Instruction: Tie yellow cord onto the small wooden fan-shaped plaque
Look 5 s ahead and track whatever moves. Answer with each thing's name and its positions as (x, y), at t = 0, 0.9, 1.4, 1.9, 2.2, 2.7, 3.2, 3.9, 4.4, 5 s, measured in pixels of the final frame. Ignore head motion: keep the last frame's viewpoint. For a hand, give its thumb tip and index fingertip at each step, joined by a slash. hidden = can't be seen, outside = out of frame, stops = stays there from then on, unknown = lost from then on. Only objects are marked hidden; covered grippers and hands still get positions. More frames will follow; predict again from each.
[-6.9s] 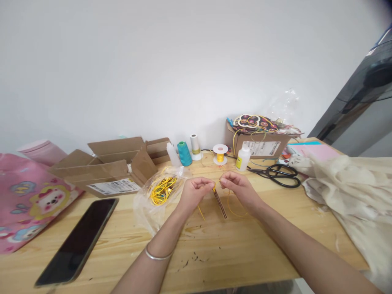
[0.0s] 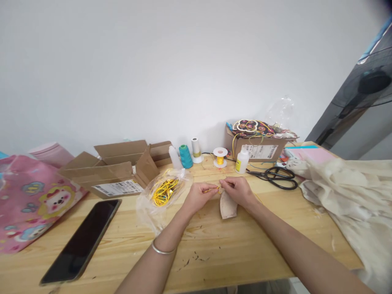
right hand: (222, 181)/(226, 191) (221, 180)/(225, 191) (221, 181)/(222, 190) (223, 178)/(221, 187) (221, 181)/(224, 192) (225, 179)/(218, 185) (226, 182)/(217, 181) (220, 189)/(213, 183) (218, 189)/(215, 187) (217, 188)/(215, 188)

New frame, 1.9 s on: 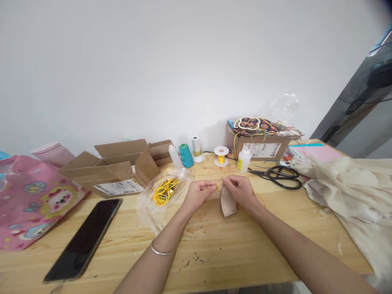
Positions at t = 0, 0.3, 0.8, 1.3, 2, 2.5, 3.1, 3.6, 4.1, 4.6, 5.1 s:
wooden fan-shaped plaque: (228, 203) (233, 208) (228, 202) (231, 205) (229, 208) (229, 208) (229, 209) (229, 209) (229, 209) (232, 208) (235, 211)
right hand: (224, 178)/(222, 187) (222, 180)/(225, 192) (226, 179)/(219, 185) (227, 182)/(218, 181) (221, 189)/(214, 183) (219, 189)/(216, 186) (218, 188)/(216, 188) (217, 189)/(215, 189) (218, 188)/(216, 187) (219, 186)/(216, 187) (222, 191)/(220, 191)

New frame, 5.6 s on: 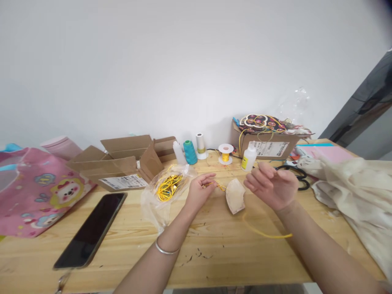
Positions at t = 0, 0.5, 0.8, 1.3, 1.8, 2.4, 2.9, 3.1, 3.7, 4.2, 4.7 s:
wooden fan-shaped plaque: (235, 196) (233, 203) (234, 205) (235, 199) (234, 199) (229, 196) (230, 198) (227, 198) (228, 194) (226, 192) (229, 202)
left hand: (217, 184)/(216, 174) (218, 184)/(217, 175) (220, 186)/(220, 184) (220, 186)/(221, 185) (219, 185)/(221, 184) (221, 185)/(222, 180) (222, 187)/(222, 184) (221, 186)/(220, 182) (226, 192)/(225, 180) (220, 182)/(223, 188) (218, 179)/(220, 183)
right hand: (270, 168)/(267, 178) (224, 186)/(223, 188) (224, 185)/(223, 187) (229, 179)/(227, 181) (230, 178)/(227, 180) (233, 172)/(230, 175) (234, 173)/(234, 174) (239, 169)/(238, 171) (236, 171)/(234, 175) (223, 182)/(219, 180) (225, 182)/(221, 184)

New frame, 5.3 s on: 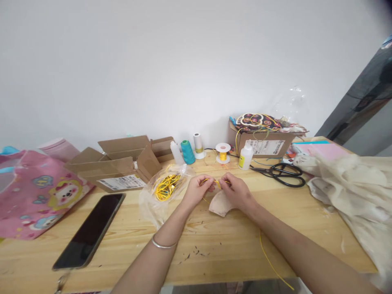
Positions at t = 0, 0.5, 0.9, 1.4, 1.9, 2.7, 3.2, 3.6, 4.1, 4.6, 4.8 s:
wooden fan-shaped plaque: (220, 205) (221, 205) (221, 204) (223, 202) (224, 202) (226, 202) (227, 203) stops
left hand: (214, 180)/(216, 182) (216, 184)/(219, 180) (216, 183)/(218, 181) (218, 184)/(217, 182) stops

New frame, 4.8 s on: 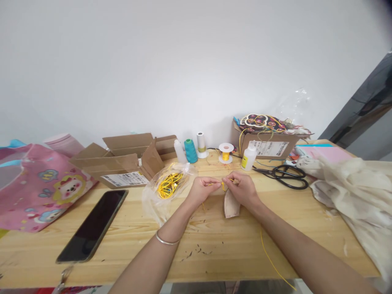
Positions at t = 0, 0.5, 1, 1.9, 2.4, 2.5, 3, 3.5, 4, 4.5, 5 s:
right hand: (225, 178)/(225, 182) (225, 179)/(224, 182) (225, 178)/(224, 183) (225, 178)/(225, 182) (224, 179)/(224, 184) (224, 179)/(224, 183) (227, 175)/(225, 183) (225, 183)/(215, 180) stops

